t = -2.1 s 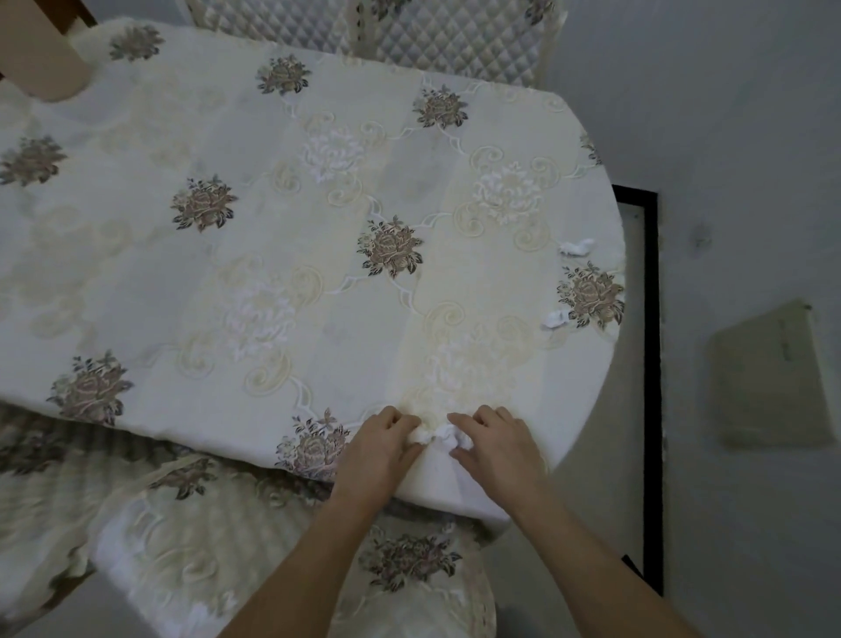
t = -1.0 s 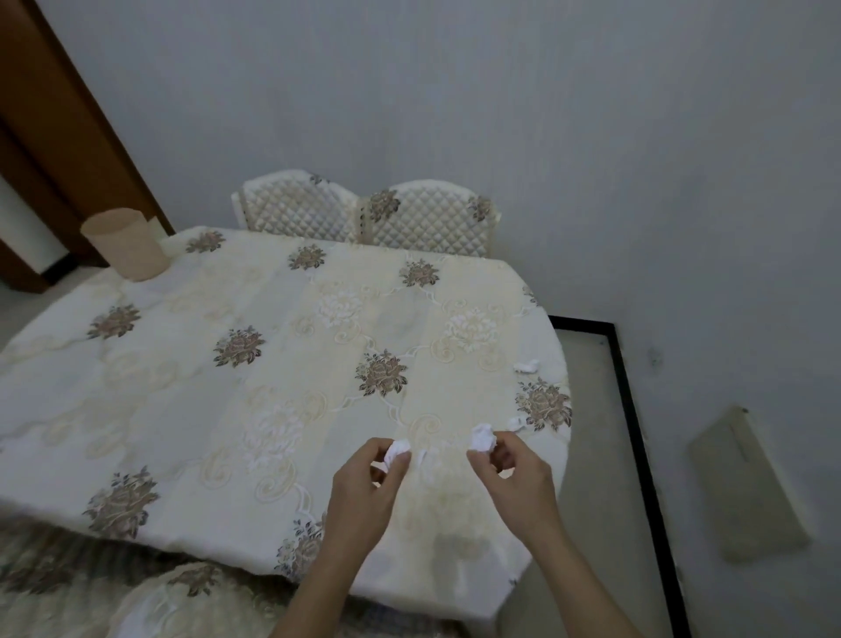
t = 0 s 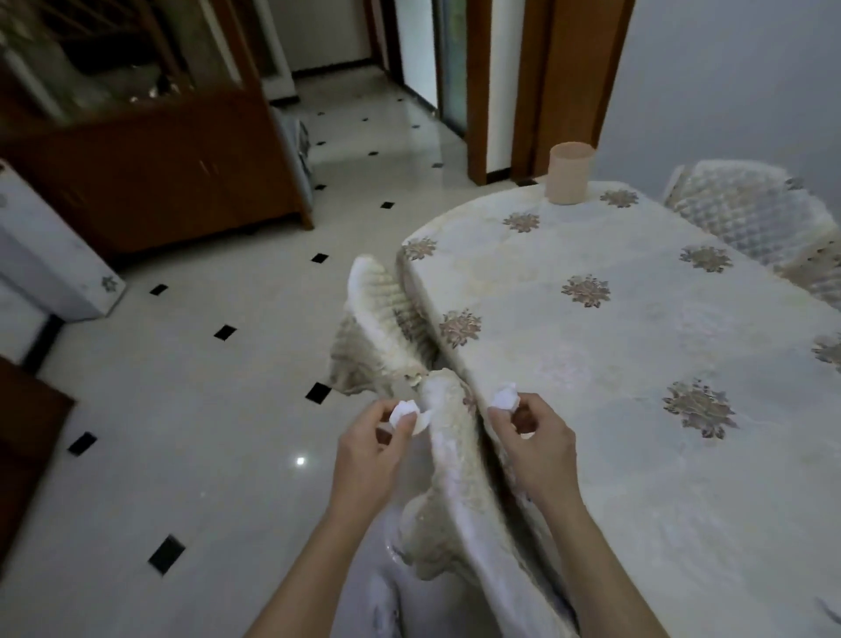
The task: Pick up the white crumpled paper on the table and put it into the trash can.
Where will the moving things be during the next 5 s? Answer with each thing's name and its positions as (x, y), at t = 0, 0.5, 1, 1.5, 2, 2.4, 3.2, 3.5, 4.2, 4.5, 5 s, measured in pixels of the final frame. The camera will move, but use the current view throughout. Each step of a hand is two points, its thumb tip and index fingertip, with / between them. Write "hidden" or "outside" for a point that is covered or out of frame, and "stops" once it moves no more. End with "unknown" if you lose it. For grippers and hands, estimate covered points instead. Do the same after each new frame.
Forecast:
white crumpled paper: (407, 416) (249, 380) (159, 310) (180, 260) (246, 186) (288, 162) (359, 119) (402, 108) (495, 90) (539, 89) (586, 84)
white crumpled paper: (505, 399) (355, 365) (250, 296) (254, 255) (299, 194) (333, 170) (393, 130) (432, 121) (516, 104) (551, 98) (576, 97)
left hand: (410, 416)/(414, 416) (248, 380)/(252, 383) (158, 310)/(161, 313) (179, 260)/(181, 262) (245, 185)/(247, 188) (288, 161)/(288, 164) (358, 118)/(360, 119) (402, 109)/(402, 109) (496, 90)/(496, 90) (538, 88)/(540, 89) (586, 85)/(585, 86)
right hand: (492, 413)/(502, 426) (346, 375)/(358, 385) (244, 307)/(253, 315) (248, 263)/(257, 269) (294, 199)/(299, 204) (328, 174)/(332, 179) (388, 133)/(389, 138) (427, 124)/(427, 128) (510, 105)/(510, 111) (545, 100)/(544, 104) (571, 98)/(567, 103)

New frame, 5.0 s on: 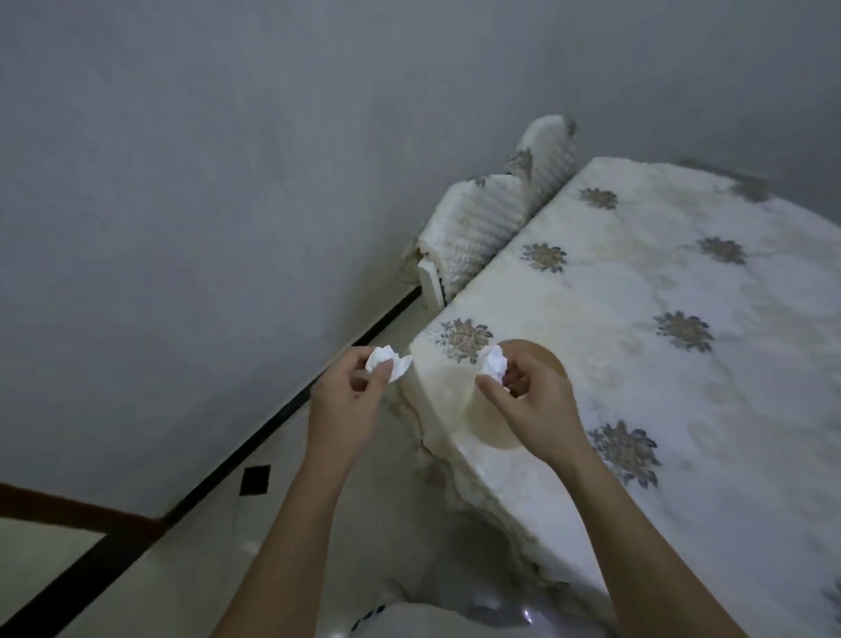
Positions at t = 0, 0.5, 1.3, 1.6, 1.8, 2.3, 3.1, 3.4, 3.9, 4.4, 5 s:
white crumpled paper: (386, 362) (518, 347) hidden hidden hidden hidden hidden hidden hidden hidden hidden
white crumpled paper: (493, 362) (602, 366) hidden hidden hidden hidden hidden hidden hidden hidden hidden
left hand: (388, 363)/(391, 366) (519, 347)/(515, 344) (517, 360)/(516, 321) (519, 342)/(514, 311) (537, 319)/(526, 289) (675, 320)/(667, 286) outside outside outside outside outside
right hand: (481, 378)/(495, 387) (588, 374)/(596, 377) (547, 366)/(559, 337) (553, 356)/(564, 325) (567, 332)/(580, 300) (724, 346)/(759, 315) outside outside outside outside outside

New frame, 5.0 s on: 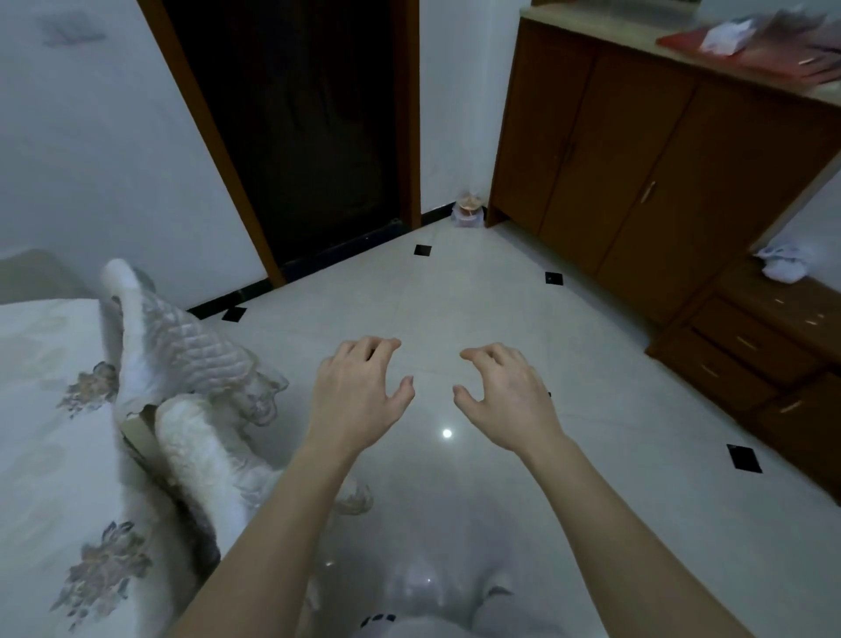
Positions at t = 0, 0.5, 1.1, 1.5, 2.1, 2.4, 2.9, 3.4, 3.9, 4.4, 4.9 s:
left hand: (407, 379)/(391, 351) (375, 246)/(360, 231) (311, 192)/(290, 189) (231, 172)/(212, 174) (131, 159)/(114, 165) (78, 150)/(60, 156) outside outside outside outside outside
right hand: (457, 387)/(466, 355) (410, 244)/(411, 226) (340, 185)/(333, 175) (259, 168)/(252, 159) (161, 153)/(154, 149) (103, 142)/(93, 139) (6, 152)/outside outside outside outside outside

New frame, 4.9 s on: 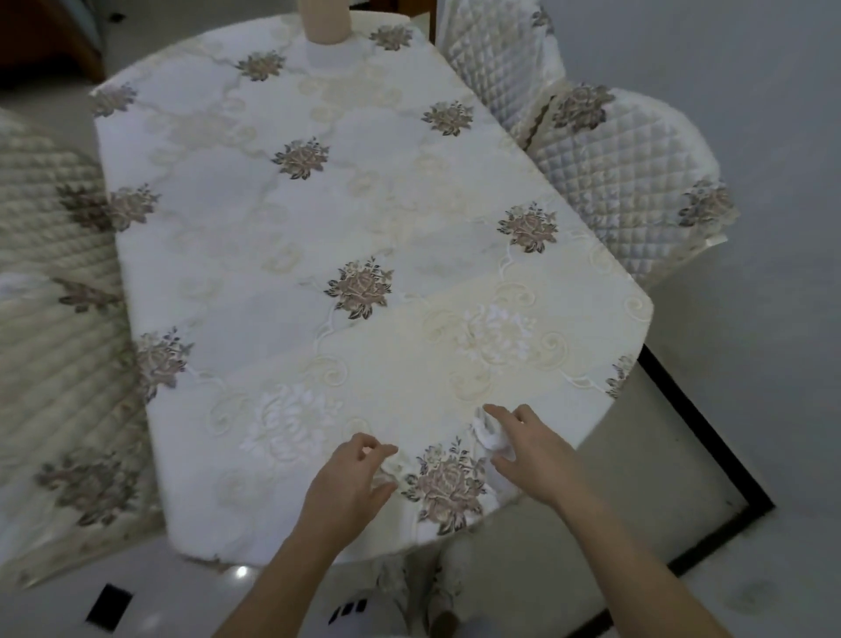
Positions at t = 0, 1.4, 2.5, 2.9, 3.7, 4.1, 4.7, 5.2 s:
white crumpled paper: (392, 466) (385, 400) outside outside outside outside outside outside
white crumpled paper: (488, 430) (506, 388) (71, 554) outside outside outside outside outside
left hand: (395, 485)/(394, 453) (396, 403)/(396, 401) outside outside outside outside outside outside
right hand: (493, 456)/(484, 409) (492, 399)/(495, 395) (27, 606)/(58, 604) outside outside outside outside outside

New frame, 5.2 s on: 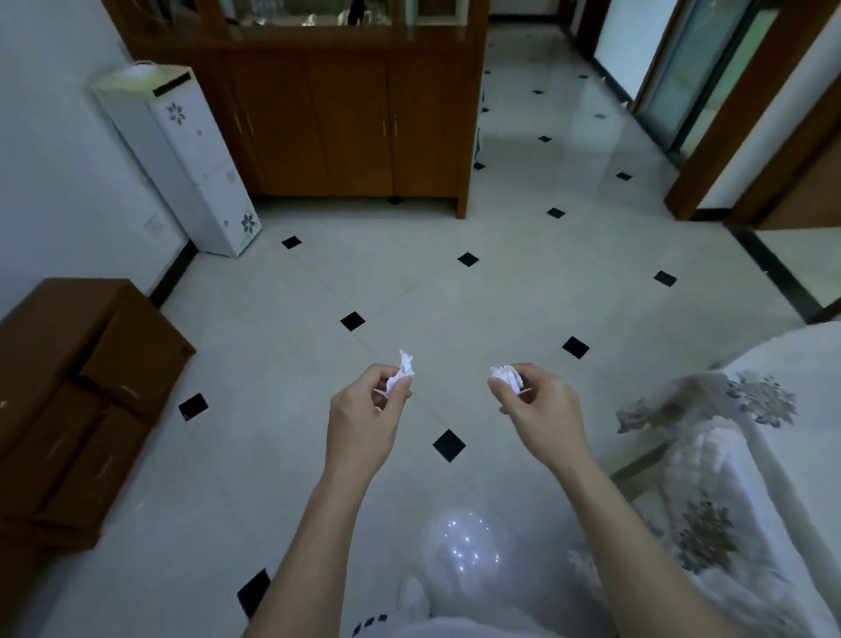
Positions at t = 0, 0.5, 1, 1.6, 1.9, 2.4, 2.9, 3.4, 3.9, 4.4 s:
white crumpled paper: (401, 372) (472, 260) (570, 169) (642, 141) (693, 117) (793, 133) outside outside outside outside
white crumpled paper: (507, 379) (551, 295) (632, 203) (687, 177) (736, 153) (824, 173) outside outside outside outside
left hand: (406, 377)/(407, 390) (476, 264)/(475, 272) (572, 172)/(570, 179) (643, 145)/(641, 149) (692, 119)/(690, 123) (790, 136)/(786, 138) outside outside outside outside
right hand: (495, 381)/(499, 394) (539, 294)/(541, 305) (625, 201)/(623, 213) (680, 175)/(678, 184) (729, 150)/(725, 163) (815, 169)/(808, 179) outside outside outside outside

